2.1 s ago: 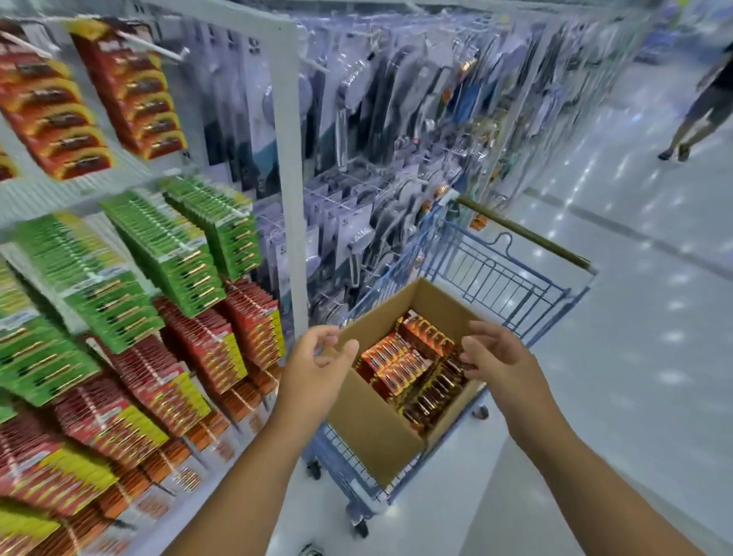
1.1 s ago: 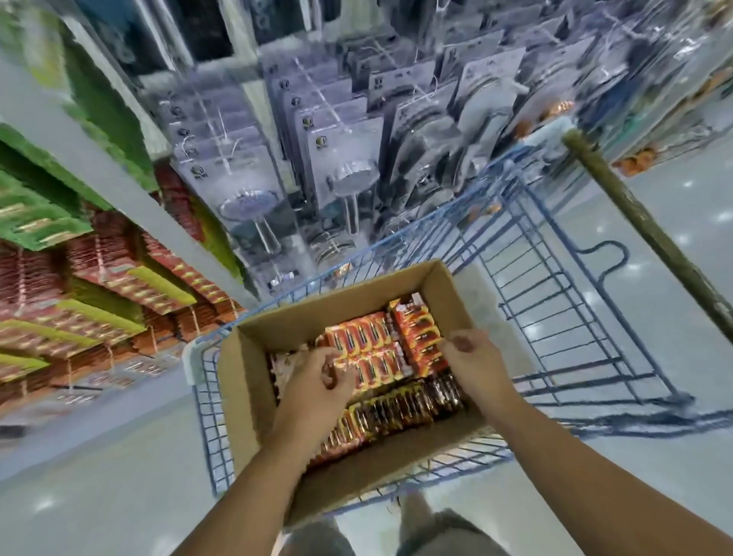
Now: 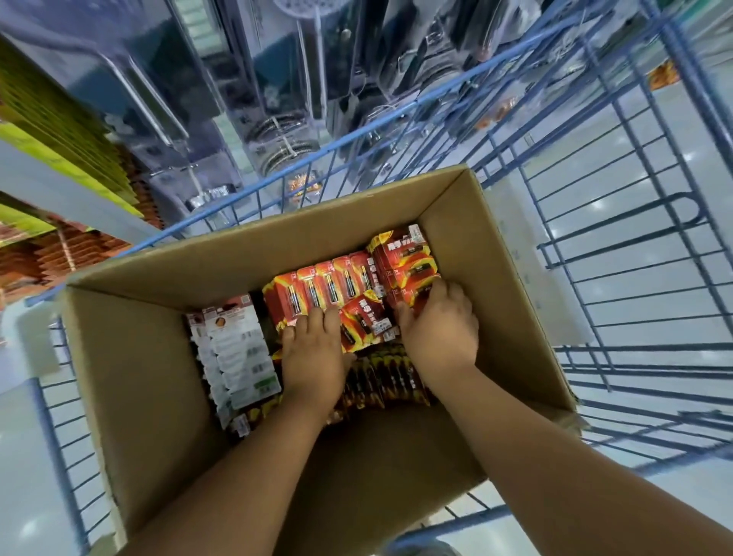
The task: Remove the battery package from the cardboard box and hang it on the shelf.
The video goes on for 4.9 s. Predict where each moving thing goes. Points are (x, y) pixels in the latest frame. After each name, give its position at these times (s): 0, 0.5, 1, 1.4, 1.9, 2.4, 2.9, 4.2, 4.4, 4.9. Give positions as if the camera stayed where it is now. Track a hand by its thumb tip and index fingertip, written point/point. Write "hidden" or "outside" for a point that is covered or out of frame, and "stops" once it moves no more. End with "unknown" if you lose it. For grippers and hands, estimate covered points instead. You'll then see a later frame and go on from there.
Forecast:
red battery pack: (355, 326) (330, 337) (295, 337) outside hidden hidden hidden hidden hidden hidden
red battery pack: (412, 273) (406, 273) (405, 295) hidden hidden hidden hidden hidden hidden hidden
left hand: (355, 351)/(333, 304) (332, 315)/(312, 301) (281, 311)/(280, 296) unknown
right hand: (403, 301)/(437, 281) (400, 301)/(434, 258) (400, 270)/(400, 258) unknown

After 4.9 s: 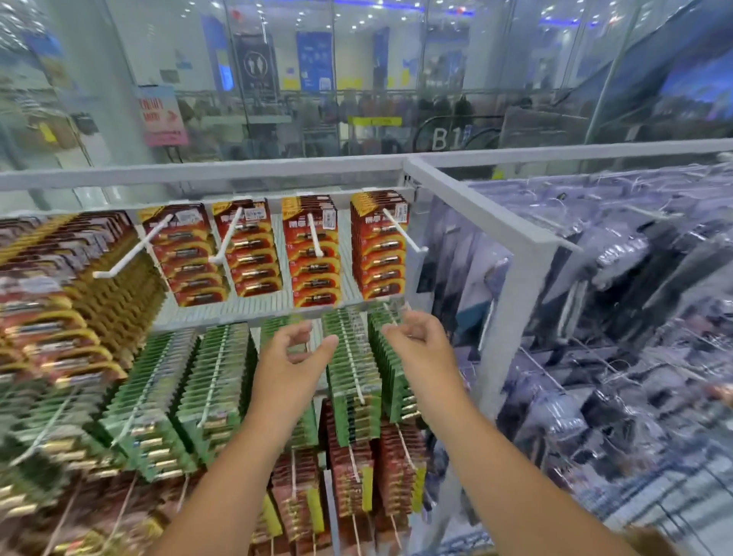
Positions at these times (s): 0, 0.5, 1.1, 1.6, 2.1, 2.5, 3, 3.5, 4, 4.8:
red battery pack: hidden hidden outside outside outside outside outside (539, 541) (400, 447) (335, 337)
red battery pack: hidden hidden outside outside outside outside outside (632, 519) (494, 425) (427, 323)
left hand: (331, 329)/(313, 320) (498, 496)/(481, 478) outside/(574, 549) outside outside outside outside (548, 530)/(545, 525) (396, 416)/(390, 401) (328, 304)/(329, 291)
right hand: (385, 321)/(400, 311) (565, 516)/(569, 492) outside outside outside outside outside (647, 517)/(624, 508) (508, 419)/(491, 401) (430, 301)/(423, 291)

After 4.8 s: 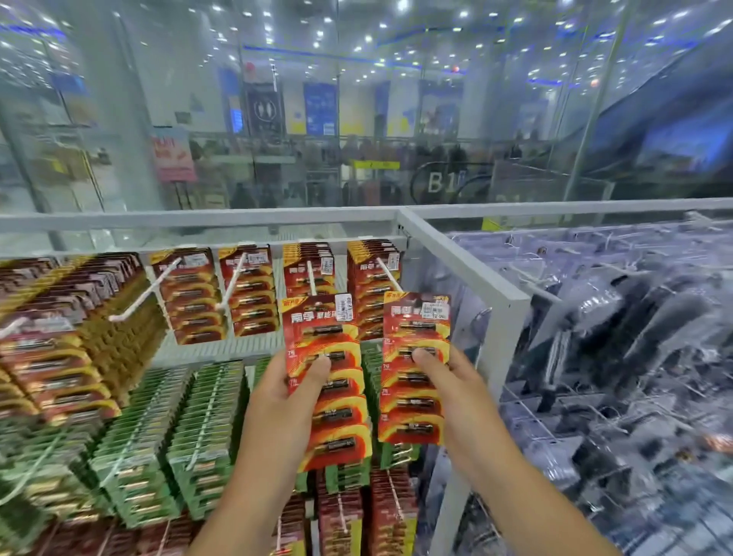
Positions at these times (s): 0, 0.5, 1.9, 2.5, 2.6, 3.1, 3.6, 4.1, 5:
red battery pack: (328, 381) (323, 371) (311, 292) stops
red battery pack: (415, 368) (409, 367) (376, 292) stops
left hand: (322, 349)/(324, 337) (318, 340)/(322, 330) (311, 356)/(296, 348) (463, 506)/(451, 487) (498, 519)/(485, 500) outside outside outside outside
right hand: (416, 348)/(411, 338) (413, 344)/(406, 337) (378, 346)/(392, 341) (523, 540)/(523, 521) outside/(568, 541) outside outside outside outside

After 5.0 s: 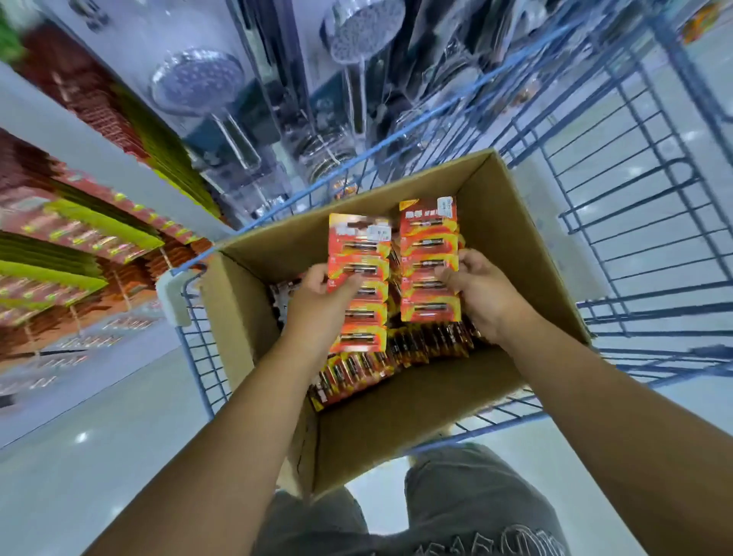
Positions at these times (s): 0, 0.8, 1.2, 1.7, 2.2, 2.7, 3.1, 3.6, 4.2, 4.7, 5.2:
red battery pack: hidden hidden hidden hidden hidden hidden hidden hidden hidden (457, 237) (441, 240)

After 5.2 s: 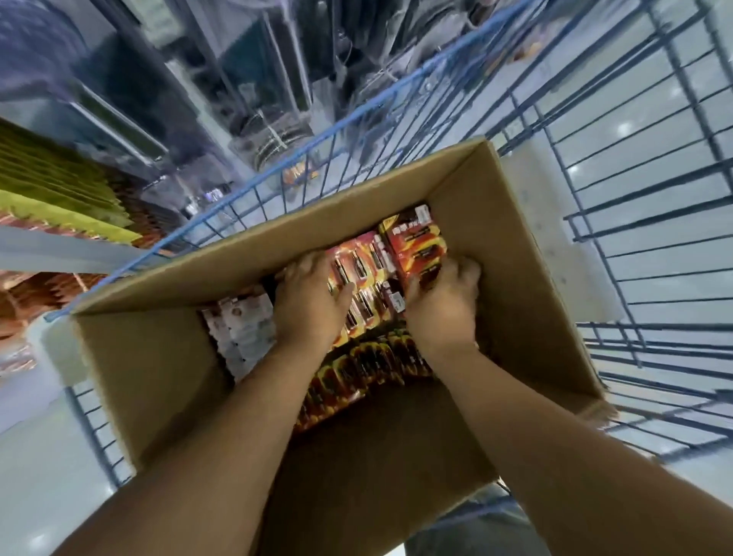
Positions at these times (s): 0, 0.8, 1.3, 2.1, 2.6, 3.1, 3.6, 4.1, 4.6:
red battery pack: (349, 266) (345, 300) (292, 350) hidden hidden hidden hidden hidden hidden
red battery pack: (417, 250) (414, 268) (429, 289) hidden hidden hidden hidden hidden hidden
left hand: (352, 281)/(329, 252) (350, 294)/(322, 278) (271, 382)/(254, 364) unknown
right hand: (412, 278)/(442, 261) (405, 269)/(416, 265) (417, 293)/(400, 265) unknown

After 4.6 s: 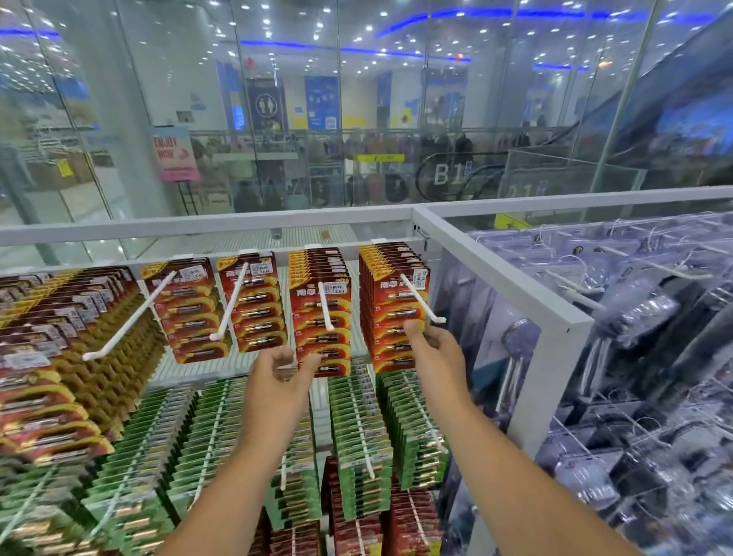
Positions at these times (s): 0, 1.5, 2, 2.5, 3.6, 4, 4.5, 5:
red battery pack: (400, 320) hidden hidden hidden hidden (391, 301) stops
red battery pack: hidden outside outside outside outside outside outside (353, 440)
red battery pack: hidden outside outside outside outside outside outside (458, 415)
left hand: (315, 351)/(295, 352) outside outside outside outside outside outside/(369, 538) (353, 395)/(348, 377)
right hand: (405, 316)/(407, 325) outside outside outside outside outside (492, 547)/(464, 515) (454, 376)/(440, 372)

